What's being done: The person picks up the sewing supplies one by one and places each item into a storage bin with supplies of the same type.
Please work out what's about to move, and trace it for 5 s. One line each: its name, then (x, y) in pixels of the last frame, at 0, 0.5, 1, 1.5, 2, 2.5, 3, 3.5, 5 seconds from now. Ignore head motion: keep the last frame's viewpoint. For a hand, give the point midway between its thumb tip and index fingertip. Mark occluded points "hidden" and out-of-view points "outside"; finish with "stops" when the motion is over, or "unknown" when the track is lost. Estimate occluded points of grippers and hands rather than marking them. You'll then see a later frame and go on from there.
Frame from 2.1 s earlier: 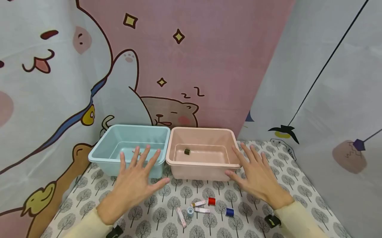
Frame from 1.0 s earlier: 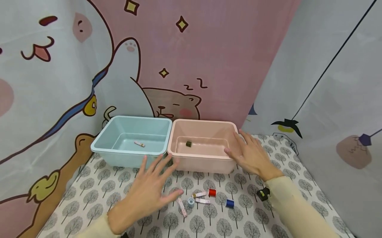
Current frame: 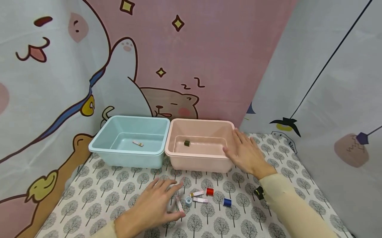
pale pink sewing clip: (180, 206) (180, 206) (180, 207) (180, 207) (178, 204) (174, 194) (172, 180) (166, 163) (147, 119)
left hand: (189, 198) (187, 208) (186, 212) (187, 209) (185, 208) (182, 197) (179, 181) (172, 164) (154, 121)

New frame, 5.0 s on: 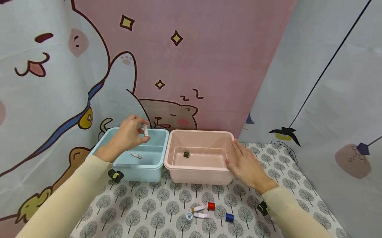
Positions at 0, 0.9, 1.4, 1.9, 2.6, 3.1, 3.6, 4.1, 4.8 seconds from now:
pale pink sewing clip: (146, 130) (147, 129) (149, 157) stops
left hand: (153, 132) (154, 132) (153, 133) (160, 140) (176, 159) (187, 179) (197, 200) (199, 215) (197, 218)

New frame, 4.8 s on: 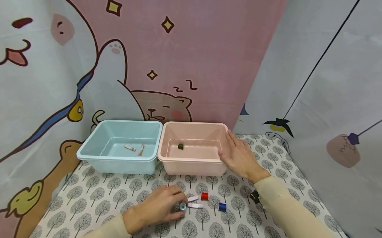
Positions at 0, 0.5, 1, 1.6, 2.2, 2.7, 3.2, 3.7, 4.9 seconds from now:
light blue thread spool: (183, 206) (183, 206) (184, 205) (185, 193) (186, 174) (189, 157) (189, 143) (192, 131) (196, 120)
left hand: (191, 210) (191, 209) (191, 207) (192, 195) (191, 176) (192, 159) (193, 145) (199, 133) (202, 121)

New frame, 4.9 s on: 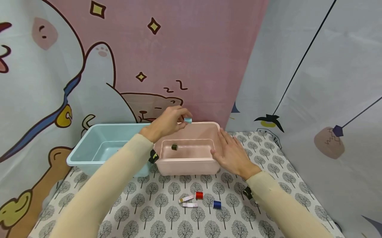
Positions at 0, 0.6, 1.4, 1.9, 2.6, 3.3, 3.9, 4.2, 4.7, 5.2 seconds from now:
light blue thread spool: (187, 120) (176, 149) stops
pale pink sewing clip with gold end: (186, 198) (186, 198) (186, 198) (186, 198) (186, 198) (186, 198) (186, 197) (186, 196) (185, 196) (181, 193)
left hand: (193, 121) (189, 126) (188, 151) (189, 168) (191, 192) (190, 197) (190, 198) (190, 197) (189, 197) (184, 195)

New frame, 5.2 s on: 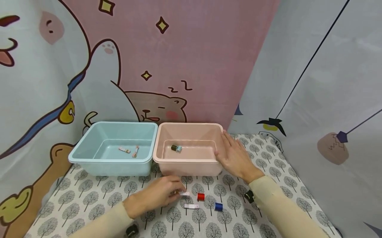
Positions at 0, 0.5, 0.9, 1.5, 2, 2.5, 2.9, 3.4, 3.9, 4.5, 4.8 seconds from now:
pale pink sewing clip with gold end: (184, 194) (177, 187) (173, 176) (165, 164) (158, 153) (152, 145) (147, 136) (142, 129) (144, 125) stops
left hand: (186, 195) (180, 188) (176, 178) (167, 166) (162, 156) (156, 147) (150, 137) (146, 131) (147, 126) stops

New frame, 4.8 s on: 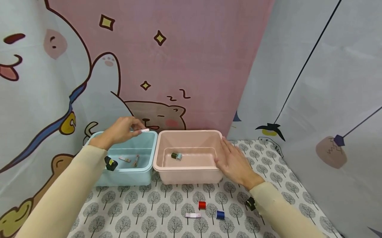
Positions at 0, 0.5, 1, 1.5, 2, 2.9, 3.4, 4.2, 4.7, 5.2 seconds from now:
pale pink sewing clip with gold end: (143, 130) (145, 157) stops
left hand: (147, 131) (147, 130) (150, 132) (159, 140) (167, 154) (183, 180) (190, 194) (195, 213) (198, 216) (197, 216)

